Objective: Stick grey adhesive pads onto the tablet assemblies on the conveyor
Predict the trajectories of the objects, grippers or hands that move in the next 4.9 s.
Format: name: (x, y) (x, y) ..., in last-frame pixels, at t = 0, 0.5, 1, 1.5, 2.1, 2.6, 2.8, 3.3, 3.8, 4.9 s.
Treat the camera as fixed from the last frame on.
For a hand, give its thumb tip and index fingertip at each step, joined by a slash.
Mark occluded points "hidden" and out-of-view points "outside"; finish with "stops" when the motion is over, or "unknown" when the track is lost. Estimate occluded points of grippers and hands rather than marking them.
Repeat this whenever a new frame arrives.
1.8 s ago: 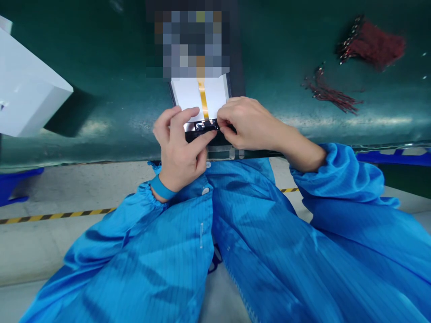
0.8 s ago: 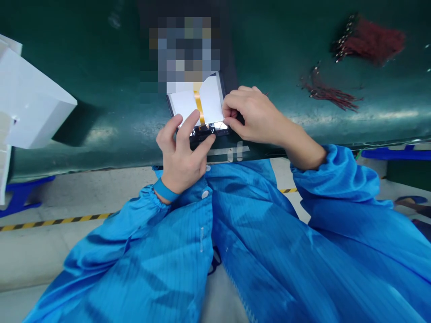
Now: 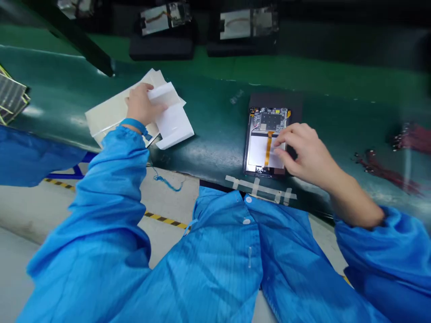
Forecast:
white backing sheet with grey pads: (168, 115) (214, 160) (218, 167) (218, 167) (218, 168) (203, 144) (201, 140) (192, 129) stops
grey adhesive pad: hidden hidden hidden hidden hidden (269, 141) (276, 158) (261, 168) stops
left hand: (171, 95)/(150, 93) (209, 148)/(201, 129) (210, 142)/(206, 146) (215, 147)/(206, 147) (218, 148)/(208, 149) (205, 120)/(196, 106) unknown
right hand: (279, 151)/(276, 149) (218, 136)/(217, 134) (239, 140)/(237, 144) (240, 150)/(229, 140) (241, 149)/(231, 143) (285, 143)/(281, 145) (283, 153)/(288, 159) (268, 166)/(269, 171) (268, 166)/(269, 171) (269, 167)/(271, 166)

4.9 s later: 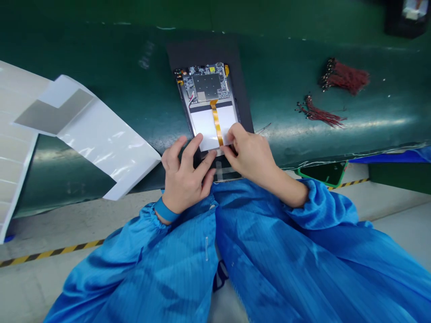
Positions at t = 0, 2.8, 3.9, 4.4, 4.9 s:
open tablet assembly: hidden (178, 11) (214, 120) stops
black foam tray: hidden (167, 43) (215, 124) stops
left hand: (210, 172)/(216, 152) (181, 63)/(147, 32) unknown
right hand: (226, 147)/(227, 146) (246, 30)/(243, 36) (288, 115)/(280, 117) (229, 161)/(229, 161) (223, 163)/(223, 163)

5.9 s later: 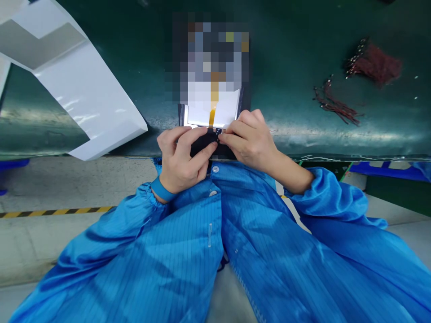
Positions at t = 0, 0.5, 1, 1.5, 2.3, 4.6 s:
white backing sheet with grey pads: (73, 76) (73, 76) (73, 76) (143, 118) (113, 153) outside
left hand: (209, 152)/(211, 146) (213, 148)/(221, 144) (150, 161)/(100, 103) (160, 184)/(158, 167) outside unknown
right hand: (222, 138)/(221, 142) (227, 137)/(222, 139) (250, 124)/(245, 122) (134, 118)/(138, 107) unknown

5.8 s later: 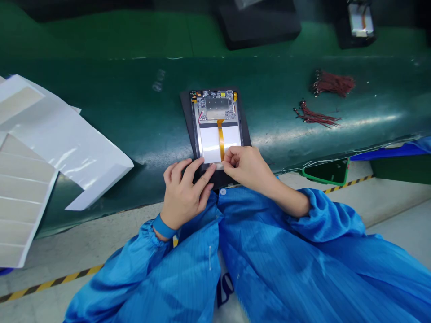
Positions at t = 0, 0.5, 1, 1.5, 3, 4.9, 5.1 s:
open tablet assembly: (218, 128) (218, 128) (218, 128) (218, 128) outside outside outside
black foam tray: (217, 134) (217, 134) (217, 134) (217, 134) outside outside outside
open tablet assembly: hidden hidden hidden hidden hidden (201, 119) (213, 129)
grey adhesive pad: (215, 167) (216, 166) (216, 166) (218, 166) (185, 15) outside outside
left hand: (209, 184)/(214, 167) (211, 184)/(215, 166) (212, 185)/(216, 165) (210, 194)/(204, 169) unknown
right hand: (225, 165)/(227, 169) (226, 165)/(224, 163) (234, 171)/(224, 162) (240, 180)/(238, 162) (208, 43)/(208, 25) (250, 76)/(240, 60) (256, 133)/(246, 129)

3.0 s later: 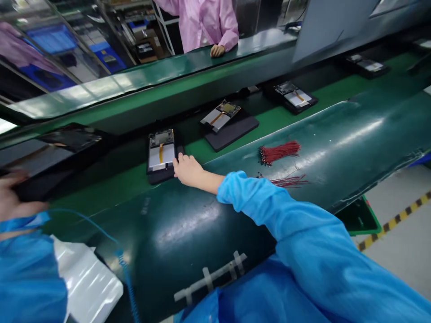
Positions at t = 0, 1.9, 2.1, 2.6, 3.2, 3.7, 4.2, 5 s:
open tablet assembly: (162, 150) (197, 176) stops
black foam tray: (166, 157) (202, 182) stops
open tablet assembly: hidden (173, 235) (184, 239) (190, 235) stops
black foam tray: hidden (193, 226) (190, 236) stops
grey adhesive pad: (159, 167) (182, 168) (182, 168) (182, 168) (182, 168) hidden hidden hidden
small loose bunch of red wires: (286, 181) (286, 181) (286, 181) (293, 180) (274, 179) stops
right hand: (177, 171)/(176, 159) (205, 186)/(197, 176) (225, 225)/(218, 221) (265, 187)/(261, 186) (246, 211)/(247, 213) (238, 230)/(239, 228) (226, 226)/(230, 223) (231, 169)/(234, 178)

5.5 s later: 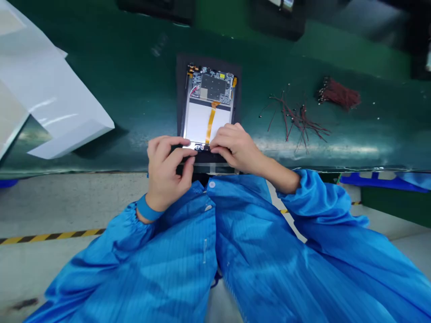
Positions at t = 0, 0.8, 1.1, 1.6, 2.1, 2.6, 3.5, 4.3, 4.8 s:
white backing sheet with grey pads: (51, 94) (51, 94) (51, 94) (51, 94) (51, 94) (2, 80) outside (90, 180) (90, 131)
left hand: (190, 160)/(196, 156) (199, 167)/(210, 161) (200, 166)/(213, 159) (213, 163)/(216, 162) (210, 164)/(216, 163) (111, 159)/(95, 139) (22, 155)/(39, 157) (88, 161)/(95, 164) (61, 86)/(49, 80)
right hand: (212, 149)/(212, 155) (217, 154)/(217, 161) (217, 155)/(216, 161) (221, 153)/(220, 156) (241, 141)/(240, 144) (144, 101)/(137, 105) (41, 143)/(74, 134) (140, 148)/(133, 152) (202, 138)/(208, 146)

